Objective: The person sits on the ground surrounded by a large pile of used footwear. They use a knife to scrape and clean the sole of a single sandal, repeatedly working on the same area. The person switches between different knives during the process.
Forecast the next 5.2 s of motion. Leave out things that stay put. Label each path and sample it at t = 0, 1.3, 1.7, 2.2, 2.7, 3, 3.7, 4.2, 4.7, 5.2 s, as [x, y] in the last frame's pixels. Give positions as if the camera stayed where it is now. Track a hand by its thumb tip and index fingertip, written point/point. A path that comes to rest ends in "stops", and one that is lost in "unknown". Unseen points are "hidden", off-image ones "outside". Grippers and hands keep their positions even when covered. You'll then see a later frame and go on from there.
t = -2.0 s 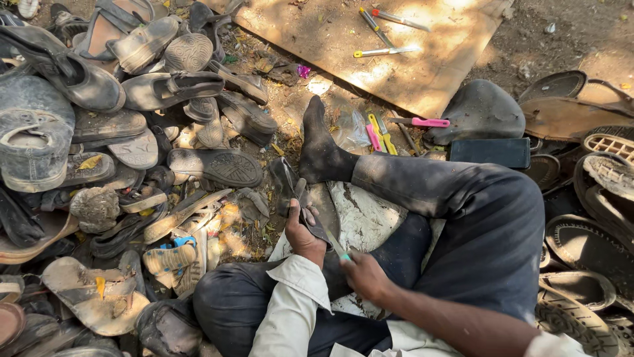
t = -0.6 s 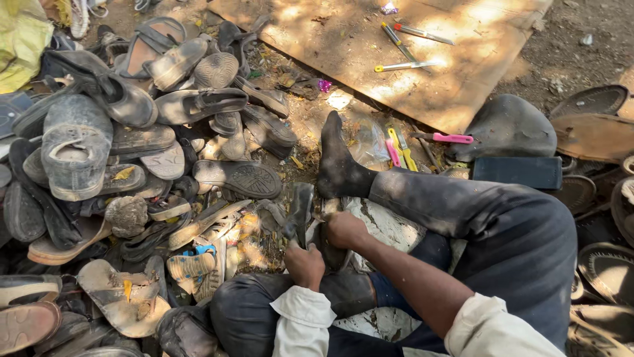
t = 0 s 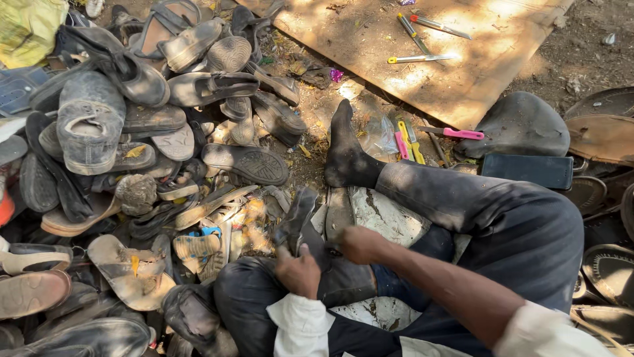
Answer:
teal-handled knife: hidden [355, 236] [349, 235] [345, 211] [379, 231] [377, 223] [488, 190] [383, 239] [386, 246] [389, 253]
thin dark insole: [298, 217] [325, 194] [313, 202] [314, 124] [316, 33] stops
dark sandal sole: [339, 216] [339, 216] [339, 216] [336, 221] [367, 240] [364, 233] hidden hidden hidden hidden
small sandal with blue straps: [201, 242] [201, 242] [201, 242] [201, 242] [201, 242] [201, 242] [201, 242] [201, 242] [226, 225] [387, 215]
left hand: [305, 244]/[293, 243] [338, 231]/[324, 215] [277, 187]/[277, 182] [300, 183]/[290, 181] [276, 186]/[270, 186] [239, 196]/[235, 195] [189, 216]/[188, 219] [135, 277]/[130, 277] [211, 238]/[200, 231] [391, 228]/[387, 216]
right hand: [341, 245]/[345, 247] [362, 241]/[353, 227] [362, 246]/[354, 232] [336, 233]/[343, 236] [378, 254]/[380, 252] [373, 248]/[383, 242] [426, 225]/[425, 228] [387, 255]/[389, 257] [388, 261]/[392, 266] [386, 266]/[388, 265]

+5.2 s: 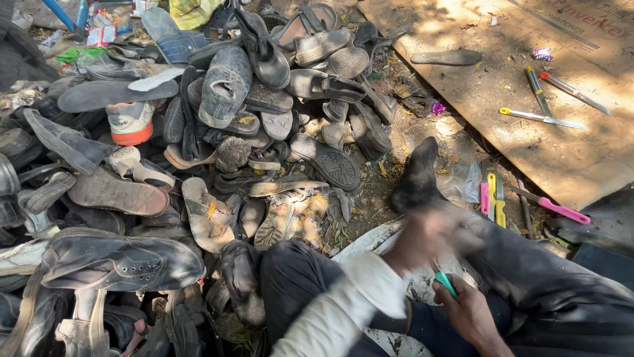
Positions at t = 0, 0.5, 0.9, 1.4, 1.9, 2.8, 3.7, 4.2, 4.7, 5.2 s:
teal-handled knife: [442, 278] [427, 274] [426, 264] [425, 260] [411, 244] hidden [401, 236] [405, 240] [422, 242] [412, 258]
small white shoe: [277, 224] [330, 217] [366, 212] [382, 205] [390, 210] [392, 215] [394, 215] [402, 215] [415, 218] [416, 220]
worn beige sandal: [287, 187] [297, 181] stops
left hand: [452, 248]/[452, 237] [304, 195]/[283, 183] [349, 223]/[338, 208] [366, 220]/[359, 213] [383, 227]/[379, 223] [385, 231]/[387, 230] [390, 224]/[388, 219] [402, 231]/[400, 228] [422, 232]/[422, 230] [418, 228]/[421, 228]
right hand: [434, 287]/[437, 289] [430, 288]/[432, 287] [427, 279]/[430, 278] [431, 277]/[430, 277] [419, 260]/[425, 259] [395, 234]/[399, 237] [408, 249]/[412, 256] [405, 247]/[406, 255] [419, 253]/[425, 260] [413, 265]/[421, 266]

